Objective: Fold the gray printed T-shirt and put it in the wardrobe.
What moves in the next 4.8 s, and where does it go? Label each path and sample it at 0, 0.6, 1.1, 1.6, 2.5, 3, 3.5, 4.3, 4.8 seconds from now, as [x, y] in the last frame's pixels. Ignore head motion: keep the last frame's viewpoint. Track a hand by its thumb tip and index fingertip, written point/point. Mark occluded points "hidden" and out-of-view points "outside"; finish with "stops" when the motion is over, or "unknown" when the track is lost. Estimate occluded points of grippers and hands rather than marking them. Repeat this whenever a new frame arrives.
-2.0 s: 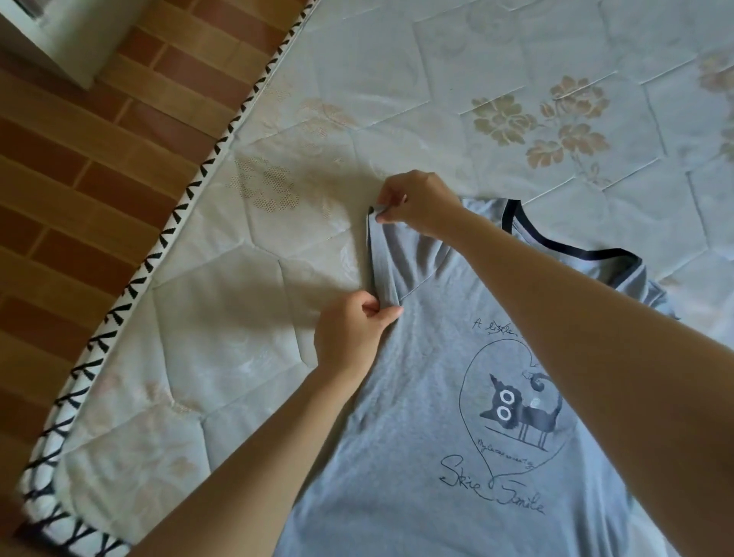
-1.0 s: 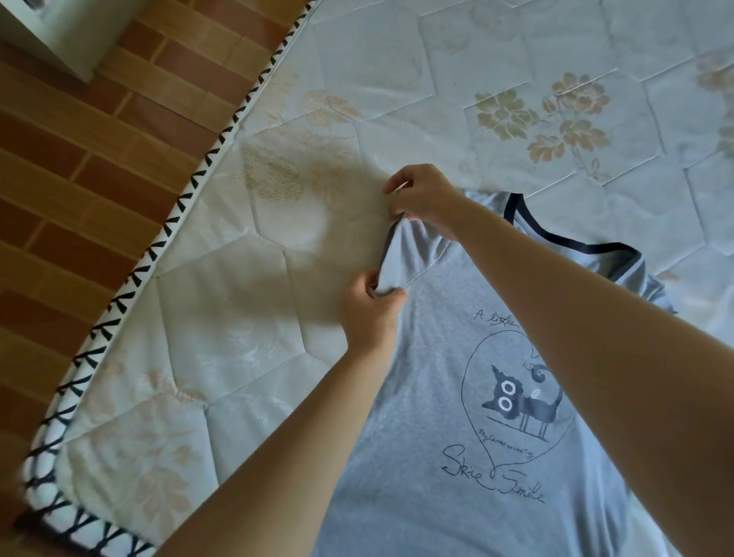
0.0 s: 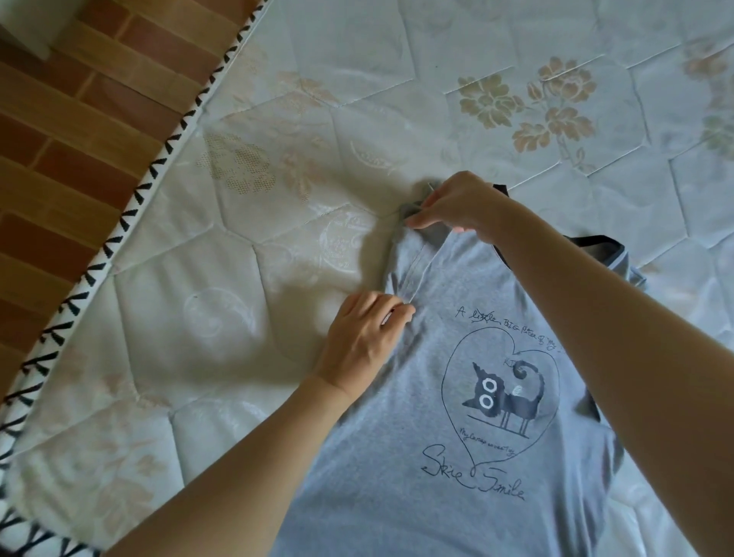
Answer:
left hand: [396, 306]/[402, 308] [398, 178]/[377, 206] [394, 168]/[389, 176] [402, 205]/[393, 197] [397, 299]/[399, 273] [386, 319]/[403, 308] [368, 313]/[378, 318] [390, 316]/[386, 326] [422, 287]/[404, 239]
right hand: [406, 223]/[421, 217] [403, 232]/[392, 211] [427, 218]/[435, 224] [392, 323]/[397, 327] [401, 312]/[397, 336] [422, 219]/[431, 217] [424, 227]/[438, 222] [388, 193]/[394, 190] [438, 222]/[443, 199]

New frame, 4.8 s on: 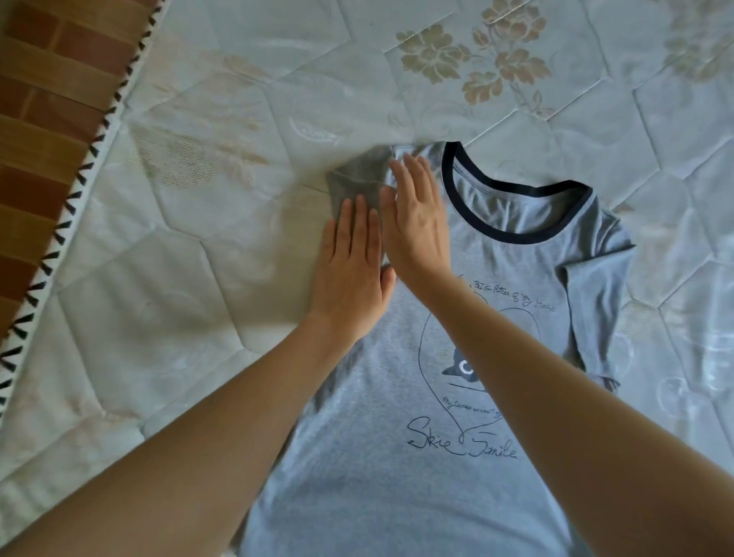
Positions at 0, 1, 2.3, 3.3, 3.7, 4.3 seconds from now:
gray printed T-shirt: [459, 350] [460, 371] [496, 343] [479, 260] [470, 259] [473, 263]
left hand: [386, 260]/[362, 214] [402, 521]/[406, 453] [360, 315]/[366, 316] [347, 113]/[351, 121] [369, 101]/[374, 92] [481, 171]/[468, 152]
right hand: [391, 189]/[395, 165] [413, 499]/[428, 446] [650, 401]/[626, 387] [650, 216]/[639, 223] [628, 187]/[630, 177] [539, 174]/[550, 169]

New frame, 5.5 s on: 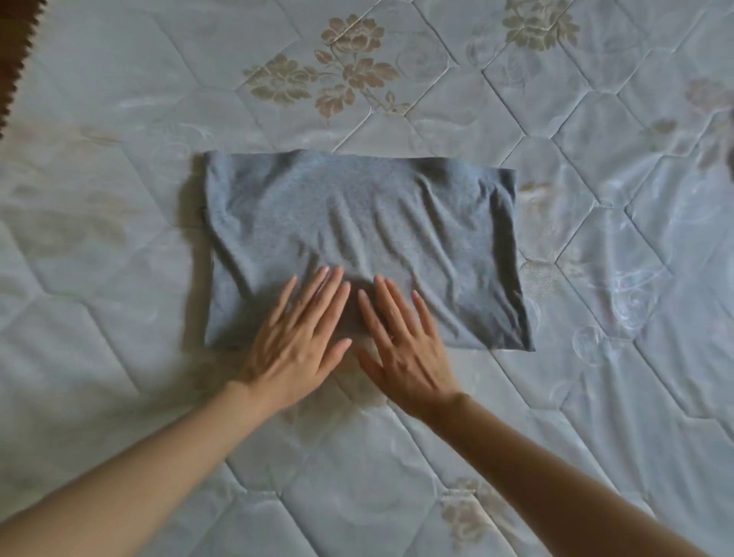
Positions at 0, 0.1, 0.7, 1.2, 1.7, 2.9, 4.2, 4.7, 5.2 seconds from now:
gray printed T-shirt: [365, 250] [365, 252] [353, 272] [342, 379] [338, 423] [340, 424] [350, 410] stops
left hand: [347, 330]/[339, 278] [329, 346]/[316, 291] [189, 340]/[210, 303] [178, 484]/[192, 436] [231, 539]/[257, 481] [482, 508]/[482, 446] [294, 386]/[284, 341] [387, 420]/[387, 370] [489, 417]/[523, 385]
right hand: [361, 344]/[367, 290] [368, 357]/[373, 301] [431, 358]/[412, 324] [427, 481]/[404, 435] [435, 500]/[433, 452] [503, 345]/[513, 388] [494, 409]/[505, 363] [501, 421]/[523, 405] [477, 449]/[495, 462]

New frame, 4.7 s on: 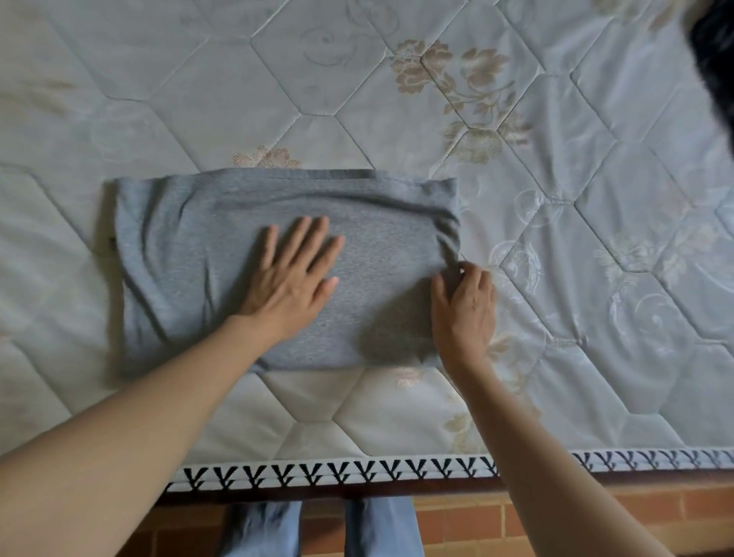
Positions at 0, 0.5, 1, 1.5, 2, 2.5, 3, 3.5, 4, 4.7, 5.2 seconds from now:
gray printed T-shirt: [292, 273] [292, 270] [318, 297] [239, 144] hidden [254, 213] [277, 258] [288, 242] [290, 239] stops
left hand: [332, 277]/[333, 239] [431, 277]/[465, 249] [404, 213]/[402, 223] outside unknown
right hand: [440, 275]/[463, 263] [418, 302]/[437, 314] [415, 286]/[427, 290] outside unknown

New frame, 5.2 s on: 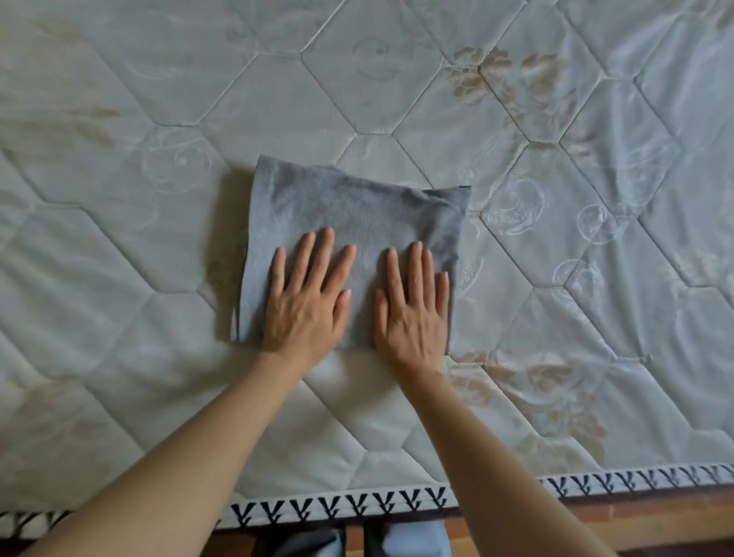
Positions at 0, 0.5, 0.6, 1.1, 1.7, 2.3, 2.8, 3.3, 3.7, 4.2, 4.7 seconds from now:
gray printed T-shirt: [353, 262] [357, 260] [355, 261] [352, 262] [358, 261] [353, 476] hidden hidden hidden hidden hidden
left hand: [345, 289]/[343, 245] [277, 260]/[238, 214] [271, 242]/[233, 208] [285, 210]/[261, 240] [281, 219]/[280, 228] outside unknown
right hand: [383, 290]/[396, 253] [443, 293]/[470, 261] [450, 282]/[478, 258] [422, 240]/[435, 258] [450, 224]/[447, 250] [708, 245]/[660, 324] unknown

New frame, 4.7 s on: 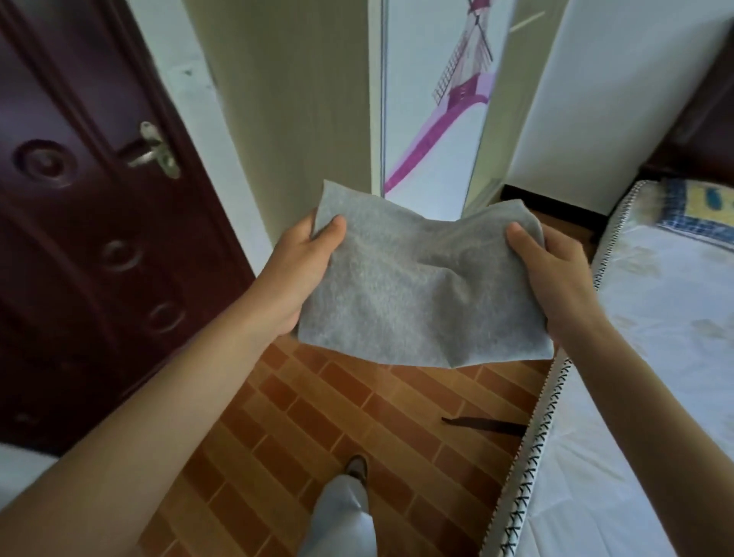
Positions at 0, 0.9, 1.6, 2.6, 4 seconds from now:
gray printed T-shirt: [424, 285] [572, 152] [628, 79] [645, 17] outside
left hand: [343, 210]/[359, 211] [549, 95]/[557, 96] [601, 38]/[608, 39] outside outside
right hand: [510, 221]/[494, 234] [614, 136]/[622, 145] [673, 58]/[678, 58] outside outside

